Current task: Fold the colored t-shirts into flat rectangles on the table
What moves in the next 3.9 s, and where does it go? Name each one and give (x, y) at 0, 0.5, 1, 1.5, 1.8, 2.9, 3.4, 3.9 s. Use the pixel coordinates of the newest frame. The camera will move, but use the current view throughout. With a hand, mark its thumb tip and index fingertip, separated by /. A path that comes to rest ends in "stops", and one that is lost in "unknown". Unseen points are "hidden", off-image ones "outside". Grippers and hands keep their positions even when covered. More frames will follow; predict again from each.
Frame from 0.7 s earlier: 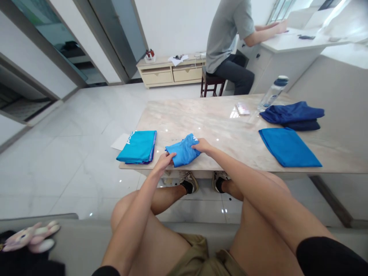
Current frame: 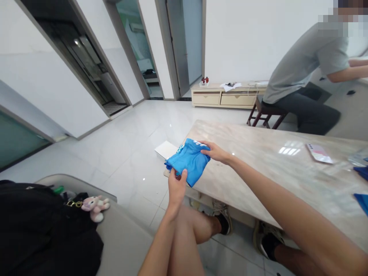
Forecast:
light blue folded t-shirt: (189, 161) (182, 162) stops
blue t-shirt with white print: (362, 202) (362, 202) (362, 202) (362, 202) (362, 202) (362, 202) (362, 202) outside
left hand: (187, 168)/(183, 166) (184, 196)/(184, 202) (181, 198)/(182, 203) (212, 218)/(212, 208) (262, 259)/(245, 224) unknown
right hand: (200, 153)/(194, 145) (176, 155)/(179, 148) (187, 191)/(185, 178) outside outside outside outside outside

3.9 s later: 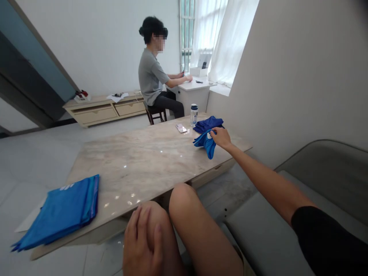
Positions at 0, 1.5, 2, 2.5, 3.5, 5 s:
blue t-shirt with white print: (206, 143) (184, 142) (190, 161) (187, 160) (176, 156) (135, 143)
right hand: (211, 131)/(210, 131) (198, 131)/(201, 132) (196, 146)/(194, 141) (190, 143)/(189, 145) (168, 116)/(170, 114) unknown

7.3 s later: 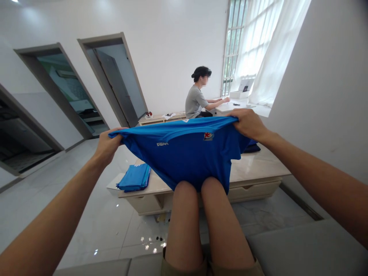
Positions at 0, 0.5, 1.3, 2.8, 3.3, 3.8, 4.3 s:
blue t-shirt with white print: (187, 153) (188, 159) (187, 180) (193, 176) stops
left hand: (127, 134)/(127, 132) (136, 151)/(135, 145) (140, 182)/(139, 184) (180, 170)/(179, 166) (181, 167)/(179, 164) (182, 167)/(181, 161) (176, 177)/(174, 172)
right hand: (232, 121)/(223, 119) (238, 125)/(231, 123) (234, 156)/(231, 158) (206, 170)/(207, 165) (198, 164)/(200, 160) (201, 165)/(200, 160) (237, 169)/(237, 170)

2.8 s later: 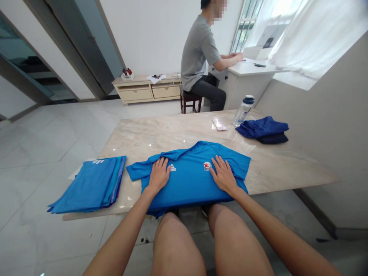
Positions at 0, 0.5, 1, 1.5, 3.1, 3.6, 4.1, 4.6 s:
left hand: (171, 167)/(169, 160) (172, 163)/(170, 155) (173, 163)/(173, 153) (164, 180)/(161, 170) (142, 172)/(133, 172) (142, 163)/(136, 161) (160, 160)/(155, 157) (165, 158)/(161, 155)
right hand: (211, 168)/(211, 159) (199, 159)/(200, 150) (202, 160)/(201, 151) (256, 171)/(254, 169) unknown

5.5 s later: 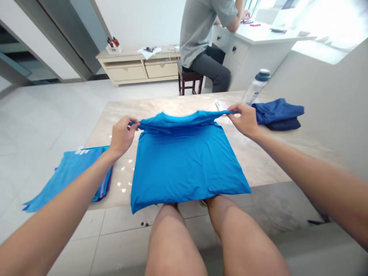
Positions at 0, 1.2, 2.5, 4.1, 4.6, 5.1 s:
blue t-shirt with white print: (187, 159) (187, 166) (188, 157) (192, 166) (177, 165) (176, 166)
left hand: (138, 123)/(138, 124) (153, 195)/(155, 194) (152, 188)/(166, 184) (246, 171)/(243, 176) (204, 164)/(193, 157) (161, 172)/(161, 173)
right hand: (226, 112)/(226, 110) (222, 184)/(219, 186) (228, 184)/(216, 180) (232, 143)/(237, 145) (203, 131)/(203, 134) (172, 132)/(173, 135)

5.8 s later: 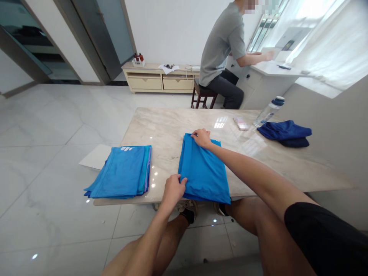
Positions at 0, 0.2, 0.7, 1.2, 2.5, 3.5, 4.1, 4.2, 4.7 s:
blue t-shirt with white print: (204, 169) (202, 169) (198, 169) (198, 172) (197, 170) (199, 173) (206, 152) (208, 150) (223, 158)
left hand: (184, 178)/(184, 182) (180, 181)/(179, 185) (172, 188)/(168, 189) (182, 172)/(177, 169) (176, 173)/(172, 171) (189, 167)/(181, 173) (190, 146)/(181, 146) (191, 144)/(182, 143) (194, 153)/(179, 158)
right hand: (192, 135)/(191, 137) (189, 136)/(188, 138) (212, 194)/(212, 192) (213, 143)/(211, 140) (217, 145)/(213, 143) (211, 167)/(216, 167) (229, 144)/(230, 149) (234, 139)/(234, 142) (256, 133)/(252, 138)

